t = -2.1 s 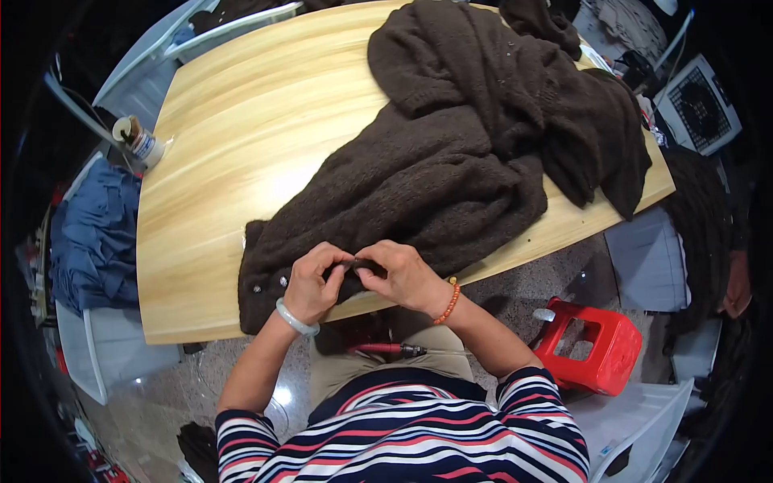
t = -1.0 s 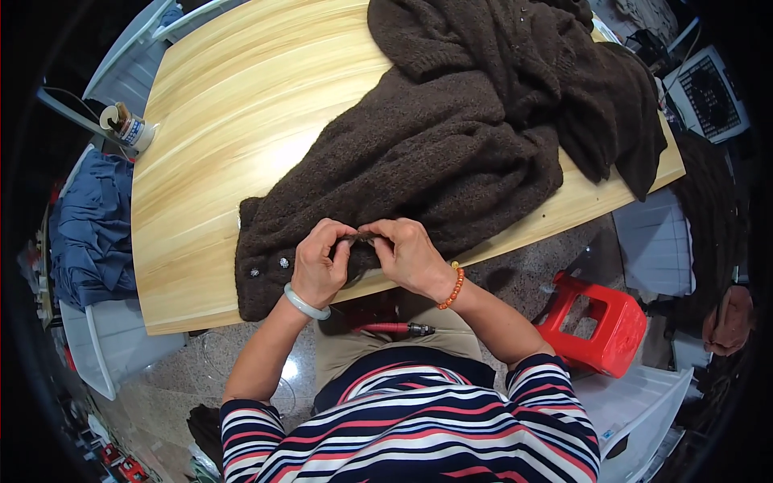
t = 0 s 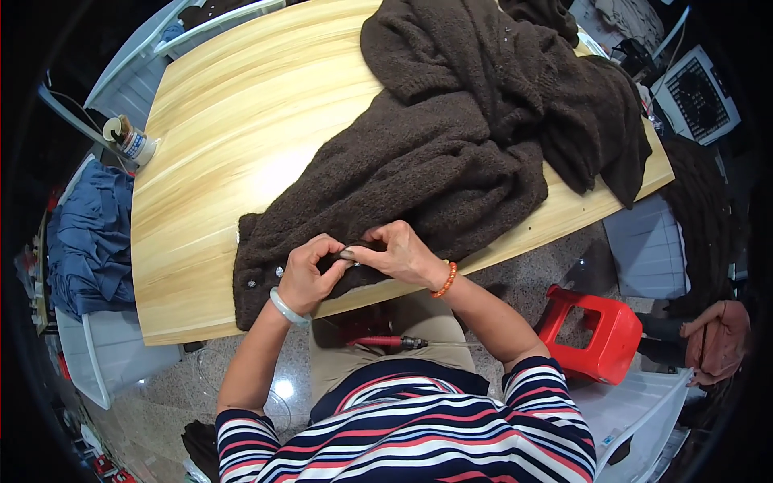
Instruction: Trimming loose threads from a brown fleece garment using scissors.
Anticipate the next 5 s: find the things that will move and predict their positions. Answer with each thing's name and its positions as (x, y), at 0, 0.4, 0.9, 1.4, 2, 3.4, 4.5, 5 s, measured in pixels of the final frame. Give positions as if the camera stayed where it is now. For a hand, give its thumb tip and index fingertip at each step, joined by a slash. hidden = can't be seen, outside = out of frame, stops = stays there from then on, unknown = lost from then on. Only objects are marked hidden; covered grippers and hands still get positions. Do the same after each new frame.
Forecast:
brown fleece cardigan: (396, 193) (402, 182) (389, 205) (391, 217) (400, 191) (412, 241) outside outside
left hand: (349, 268)/(346, 258) (298, 266)/(291, 246) (346, 280)/(299, 192) (285, 249)/(306, 204) (302, 254)/(242, 217) (426, 364)/(423, 291) (357, 71)/(345, 40) (337, 270)/(336, 229)
right hand: (356, 250)/(368, 251) (376, 264)/(353, 191) (385, 234)/(394, 198) (394, 287)/(389, 197) (411, 201)/(405, 168) (435, 267)/(425, 225) (492, 255)/(482, 238) (416, 343)/(412, 324)

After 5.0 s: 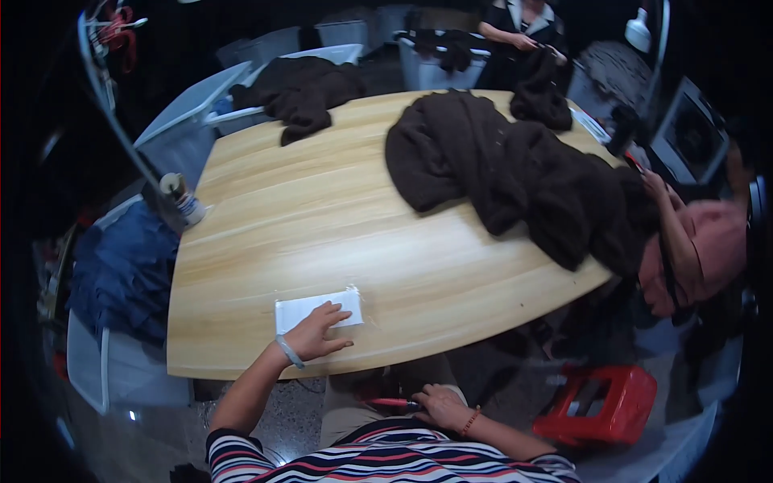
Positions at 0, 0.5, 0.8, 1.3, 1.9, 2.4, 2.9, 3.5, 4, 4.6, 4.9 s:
brown fleece cardigan: (449, 151) (449, 151) (451, 148) (396, 206) (350, 256) (343, 258) (341, 258) (335, 262) (330, 265) (322, 271) (318, 273)
red-handled tool with long metal tip: (390, 402) (405, 406) (493, 381) (515, 339) (475, 355) (431, 366) (420, 363) (412, 373) (389, 377) (380, 381) (375, 383)
left hand: (347, 346)/(347, 314) (444, 264)/(453, 218) (461, 223)/(459, 191) (321, 281)/(335, 272) (338, 336)/(333, 315) (355, 321)/(350, 313) (339, 317)/(344, 311) (322, 352)/(320, 334) (320, 352)/(315, 345) (278, 352)/(273, 319) (274, 371)/(274, 358)
right hand: (417, 415)/(414, 398) (440, 423)/(443, 413) (493, 405)/(499, 403) (509, 373)/(513, 369) (482, 369)/(492, 359) (451, 367)/(448, 354) (431, 372)/(444, 365) (429, 380)/(434, 370) (410, 389)/(417, 377) unknown

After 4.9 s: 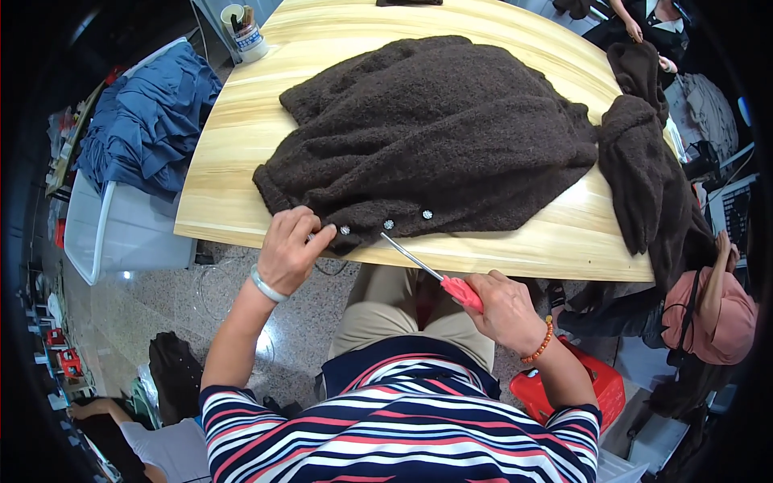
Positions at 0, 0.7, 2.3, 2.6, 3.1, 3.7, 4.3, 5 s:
brown fleece cardigan: (429, 139) (423, 138) (456, 123) (522, 130) (433, 130) (434, 133) (435, 149) (441, 143)
red-handled tool with long metal tip: (458, 290) (437, 289) (543, 135) (707, 152) (544, 35) (486, 181) (508, 193) (515, 229)
left hand: (322, 243)/(331, 226) (351, 233)/(349, 227) (297, 121)/(309, 62) (220, 112)/(242, 43) (283, 123)/(277, 100) (325, 195)/(336, 170) (329, 249)/(331, 224) (429, 244)/(438, 213)
right hand: (467, 305)/(470, 286) (446, 303)/(453, 291) (537, 183)/(549, 151) (678, 166)/(693, 135) (540, 73)/(562, 57) (496, 213)/(499, 189) (520, 227)/(521, 205) (521, 247)/(534, 233)

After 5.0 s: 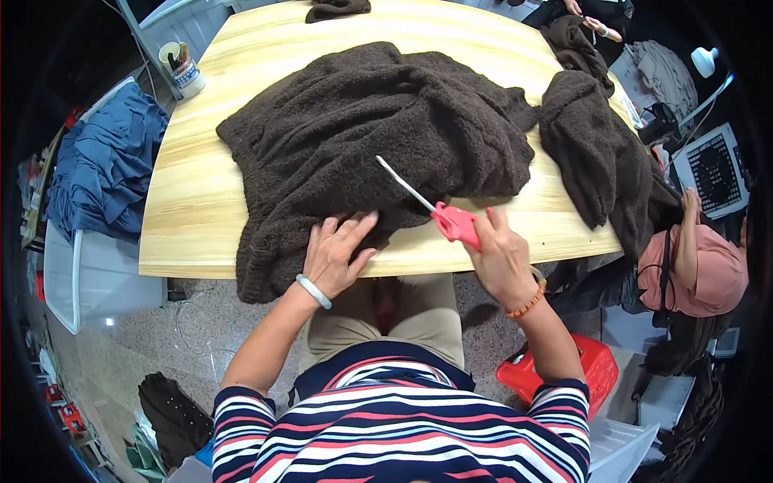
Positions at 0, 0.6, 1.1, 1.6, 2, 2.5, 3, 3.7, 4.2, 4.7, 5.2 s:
brown fleece cardigan: (368, 151) (362, 150) (361, 147) (365, 142) (359, 143) (359, 143) (352, 146) stops
red-handled tool with long metal tip: (454, 223) (470, 270) (452, 258) (455, 275) (447, 280) (424, 280) (425, 280) (408, 284) (391, 304) (390, 302) (364, 314)
left hand: (370, 252)/(374, 219) (378, 256)/(383, 228) (362, 246)/(368, 229) (364, 226)/(367, 217) (328, 234)/(325, 212) (328, 234)/(310, 239) (304, 250)/(290, 230) (303, 255)/(289, 234) (291, 251)/(291, 247) (274, 270)/(275, 248) (273, 268)/(279, 256)
right hand: (463, 240)/(474, 224) (484, 281)/(490, 271) (471, 273)/(472, 258) (475, 290)/(478, 278) (465, 292)/(461, 273) (443, 294)/(446, 276) (440, 293)/(439, 274) (427, 298)/(425, 278) (412, 313)/(416, 295) (408, 313)/(408, 294) (383, 319)/(388, 302)

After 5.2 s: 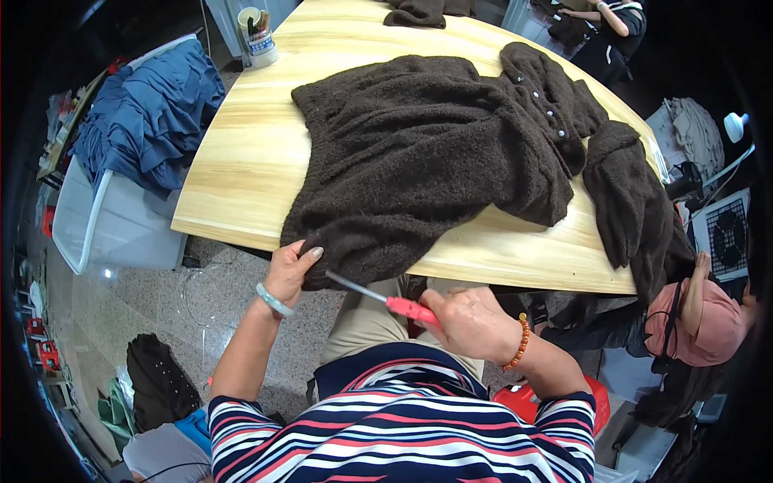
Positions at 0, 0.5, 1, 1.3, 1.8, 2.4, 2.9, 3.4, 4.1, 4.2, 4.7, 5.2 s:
brown fleece cardigan: (420, 155) (425, 147) (423, 146) (427, 148) (427, 216) (671, 144) (639, 201) stops
brown fleece cardigan: (552, 97) (552, 97) (552, 97) (552, 97) (552, 97) (552, 97) (552, 97) (559, 115) (509, 147) (505, 146) (515, 170) (521, 182)
red-handled tool with long metal tip: (409, 310) (432, 302) (436, 296) (431, 295) (510, 284) (569, 272) (607, 264) (581, 256) (558, 219) (556, 215) (539, 204) (585, 279)
left hand: (320, 251)/(327, 241) (312, 190)/(311, 183) (332, 156)/(332, 155) (322, 135)/(317, 128) unknown
right hand: (428, 317)/(435, 302) (444, 311)/(450, 296) (448, 309)/(454, 295) (446, 306)/(451, 293) (450, 234)/(442, 197) (673, 182)/(669, 175) (599, 273)/(610, 259) (577, 269)/(587, 249) (556, 236)/(565, 207) (554, 233)/(563, 203) (544, 219)/(547, 201) (583, 292)/(588, 286)

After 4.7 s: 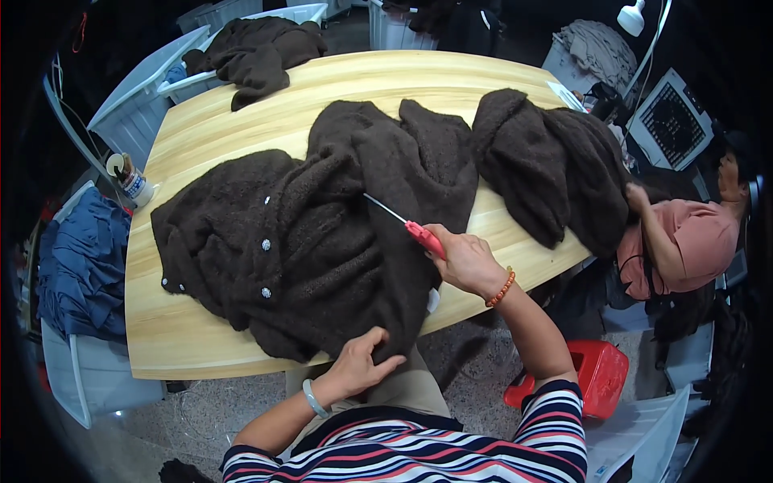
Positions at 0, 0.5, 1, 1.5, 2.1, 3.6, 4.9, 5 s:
brown fleece cardigan: (362, 229) (376, 238) (380, 244) (377, 235) (376, 239) (392, 235) stops
red-handled tool with long metal tip: (423, 237) (518, 277) (502, 314) (440, 366) (454, 337) (470, 324) (491, 318) (481, 336)
left hand: (402, 360)/(391, 340) (376, 345)/(371, 341) (363, 290)/(364, 273) (355, 304)/(352, 285) (371, 280)/(376, 271) (402, 263)/(405, 252) (430, 238)/(426, 233) (422, 238)/(417, 234)
right hand: (434, 250)/(431, 228) (520, 292)/(525, 283) (507, 328)/(507, 303) (457, 374)/(454, 354) (462, 352)/(462, 334) (477, 339)/(478, 321) (494, 334)/(499, 318) (489, 347)/(493, 333)

